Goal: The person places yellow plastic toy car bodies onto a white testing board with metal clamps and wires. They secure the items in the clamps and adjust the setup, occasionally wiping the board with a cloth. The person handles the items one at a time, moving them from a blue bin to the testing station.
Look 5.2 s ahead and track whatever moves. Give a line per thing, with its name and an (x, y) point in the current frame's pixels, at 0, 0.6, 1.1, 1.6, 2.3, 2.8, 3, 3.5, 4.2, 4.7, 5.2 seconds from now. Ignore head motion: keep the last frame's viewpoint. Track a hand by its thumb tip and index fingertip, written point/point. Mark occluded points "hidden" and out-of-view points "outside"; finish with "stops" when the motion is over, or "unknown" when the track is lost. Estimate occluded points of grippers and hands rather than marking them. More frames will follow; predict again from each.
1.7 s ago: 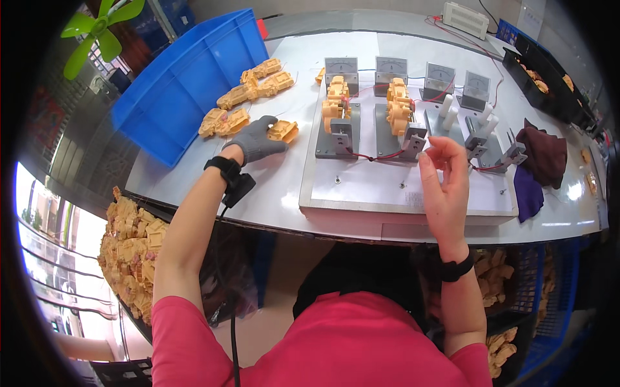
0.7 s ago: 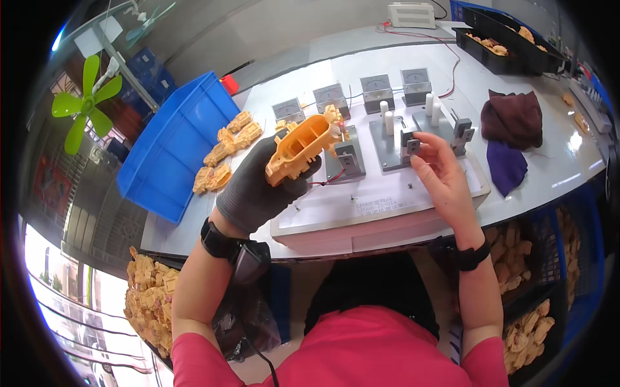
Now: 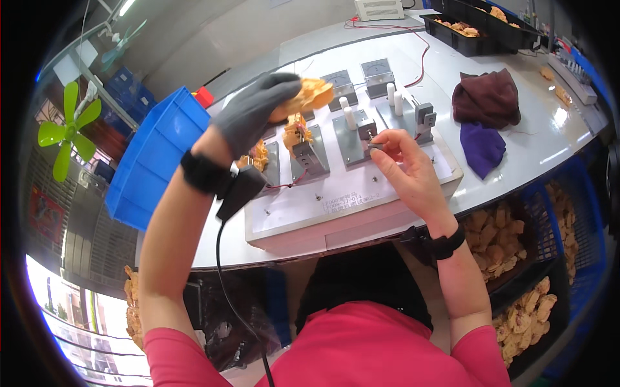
yellow plastic toy car body: (304, 98) (347, 92) (359, 120) (349, 114) stops
yellow plastic toy car body: (184, 192) (184, 192) (184, 192) (184, 192) (191, 186) (176, 211) (160, 205) (212, 184) (227, 213) (215, 188) (215, 188)
left hand: (292, 118)/(307, 83) (353, 101)/(350, 77) (359, 117)/(358, 111) (323, 112)/(318, 86) (195, 205)/(186, 185) (175, 206)/(176, 210) (148, 205)/(157, 204) (181, 187)/(203, 181) (203, 213)/(215, 212) (223, 234)/(217, 221) (247, 230)/(253, 222)
right hand: (377, 155)/(378, 142) (379, 155)/(381, 142) (390, 148)/(387, 137) (412, 133)/(414, 112) (414, 140)/(415, 124) (410, 139)/(409, 124) (434, 133)/(432, 119) (389, 174)/(384, 160) (380, 183)/(376, 167) (398, 175)/(394, 169) (401, 179)/(397, 173)

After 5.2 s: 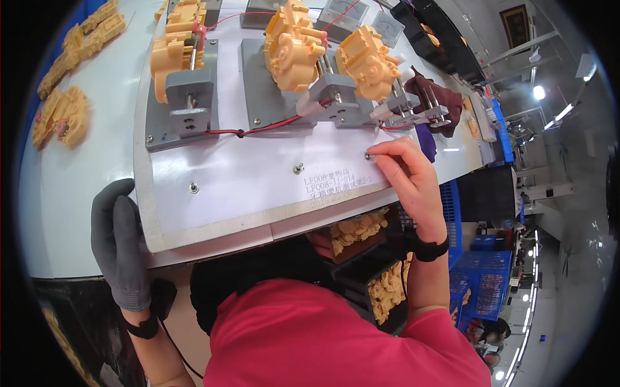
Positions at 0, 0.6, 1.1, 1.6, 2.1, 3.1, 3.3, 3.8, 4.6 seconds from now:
left hand: (122, 205)/(129, 187) (127, 207)/(130, 185) (134, 201)/(136, 184) (141, 202)/(140, 183) (144, 204)/(142, 185) (146, 204)/(142, 186) (145, 203)/(142, 187) (144, 202)/(141, 185) (142, 199)/(138, 180)
right hand: (378, 160)/(373, 151) (373, 156)/(374, 154) (382, 152)/(381, 141) (310, 171)/(307, 158) (308, 170)/(310, 161) (308, 170)/(309, 160) (307, 172)/(309, 162) (332, 161)/(331, 147) (303, 25)/(308, 22)

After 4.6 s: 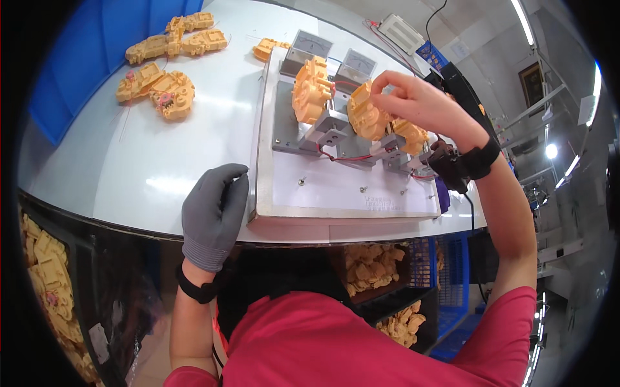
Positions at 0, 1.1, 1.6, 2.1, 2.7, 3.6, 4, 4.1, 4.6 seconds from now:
left hand: (237, 184)/(238, 170) (233, 188)/(235, 173) (229, 184)/(234, 171) (228, 187)/(234, 173) (232, 184)/(234, 169) (228, 186)/(231, 172) (226, 183)/(227, 169) (239, 187)/(240, 171) (282, 182)/(282, 171)
right hand: (376, 100)/(375, 96) (404, 174)/(405, 169) (365, 113)/(364, 105) (363, 118)/(362, 111) (363, 116)/(362, 109) (426, 150)/(418, 137) (381, 214)/(378, 204) (383, 209)/(380, 200) (366, 196)/(368, 189)

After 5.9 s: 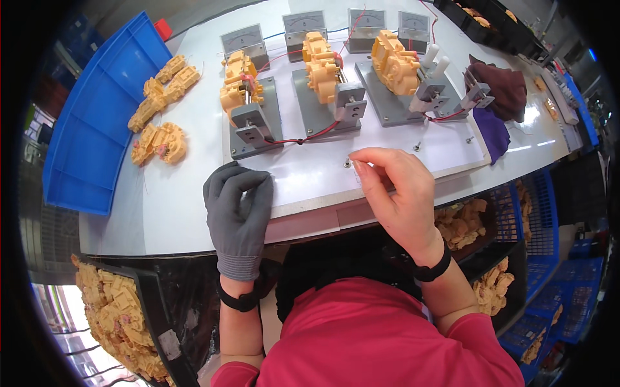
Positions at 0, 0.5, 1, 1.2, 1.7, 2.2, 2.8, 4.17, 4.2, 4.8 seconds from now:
right hand: (358, 166)/(360, 159) (362, 162)/(360, 154) (357, 164)/(356, 158) (356, 164)/(355, 158) (355, 163)/(354, 157) (354, 161)/(354, 158) (353, 163)/(353, 158) (424, 145)/(422, 140) (423, 145)/(422, 141) (391, 159)/(385, 145)

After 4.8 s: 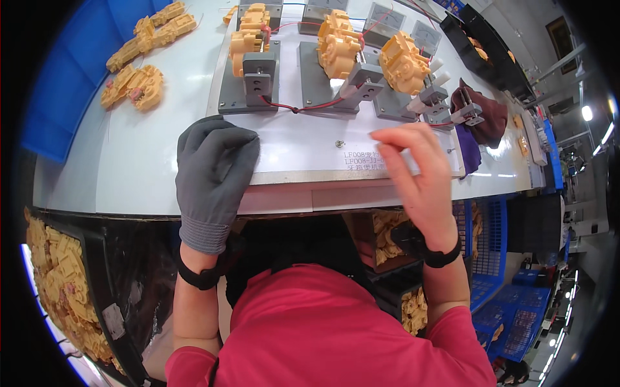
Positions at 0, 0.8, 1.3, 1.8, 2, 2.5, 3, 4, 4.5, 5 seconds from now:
left hand: (250, 149)/(245, 138) (250, 153)/(246, 141) (221, 173)/(221, 156) (221, 177)/(213, 154) (213, 171)/(215, 161) (230, 168)/(229, 155) (256, 164)/(250, 149) (274, 146)/(263, 139) (256, 151)/(251, 141) (253, 153)/(250, 144)
right hand: (384, 149)/(382, 134) (347, 147)/(350, 136) (343, 157)/(357, 143) (336, 163)/(352, 145) (337, 162)/(351, 143) (346, 159)/(358, 143) (379, 160)/(381, 151) (407, 147)/(404, 139) (363, 141)/(369, 134) (358, 139)/(365, 133)

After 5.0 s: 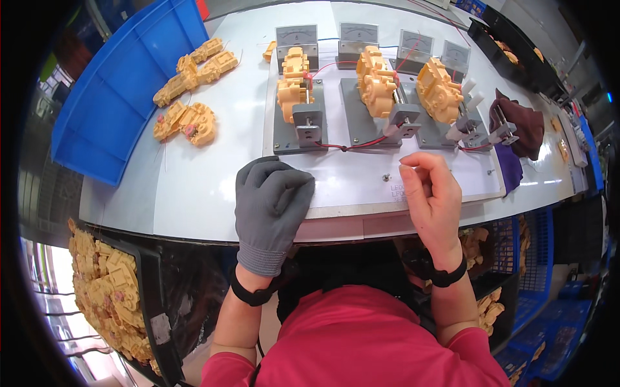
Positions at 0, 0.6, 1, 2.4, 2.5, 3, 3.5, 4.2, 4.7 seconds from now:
yellow plastic toy car body: (294, 83) (294, 83) (294, 83) (294, 83) (294, 83) (284, 93) (122, 162) hidden hidden
left hand: (306, 187)/(303, 179) (283, 185)/(278, 174) (282, 183)/(277, 172) (260, 125)/(257, 101) (257, 91)/(263, 73) (310, 89)/(294, 57) (119, 146)/(108, 122) (133, 212)/(110, 188) (254, 203)/(236, 164)
right hand: (401, 170)/(407, 164) (389, 168)/(398, 163) (389, 168)/(401, 165) (328, 167)/(338, 126) (308, 159)/(321, 113) (289, 167)/(295, 129) (316, 158)/(320, 112) (384, 179)/(391, 143) (392, 173)/(396, 170)

